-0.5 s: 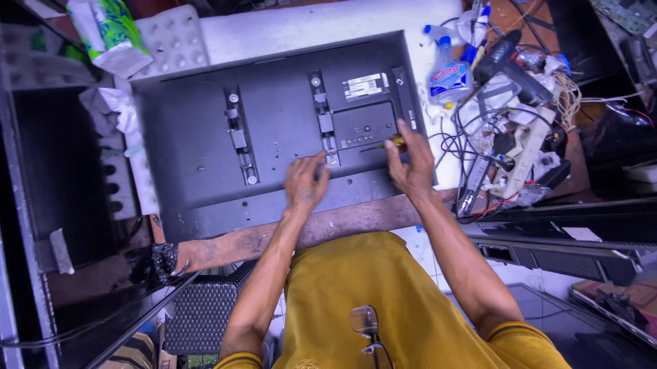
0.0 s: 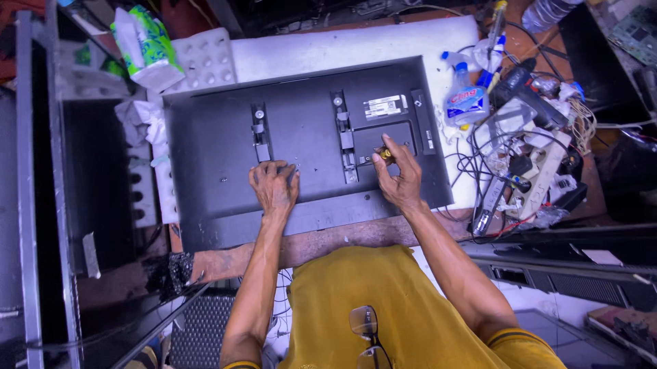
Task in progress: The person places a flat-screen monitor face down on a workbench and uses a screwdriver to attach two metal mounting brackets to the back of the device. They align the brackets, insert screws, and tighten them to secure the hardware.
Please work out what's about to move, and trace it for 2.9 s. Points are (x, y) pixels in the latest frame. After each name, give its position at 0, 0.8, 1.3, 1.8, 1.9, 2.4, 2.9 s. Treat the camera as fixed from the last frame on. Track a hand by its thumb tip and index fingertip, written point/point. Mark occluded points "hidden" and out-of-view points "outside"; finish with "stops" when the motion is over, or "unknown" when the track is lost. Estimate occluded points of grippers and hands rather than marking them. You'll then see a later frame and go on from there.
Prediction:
yellow-handled screwdriver: (384, 154) (414, 152) (476, 109) (511, 45) (505, 52) (496, 75) (384, 151)
left hand: (296, 175)/(293, 169) (333, 142)/(331, 141) (450, 103)/(454, 96) (457, 96)/(456, 84) (438, 103)/(438, 92) (405, 150)/(404, 139) (332, 188)/(329, 178)
right hand: (377, 156)/(383, 136) (405, 153)/(403, 132) (463, 97)/(464, 92) (504, 42)/(502, 43) (497, 52)/(496, 51) (491, 67)/(478, 63) (377, 152)/(369, 152)

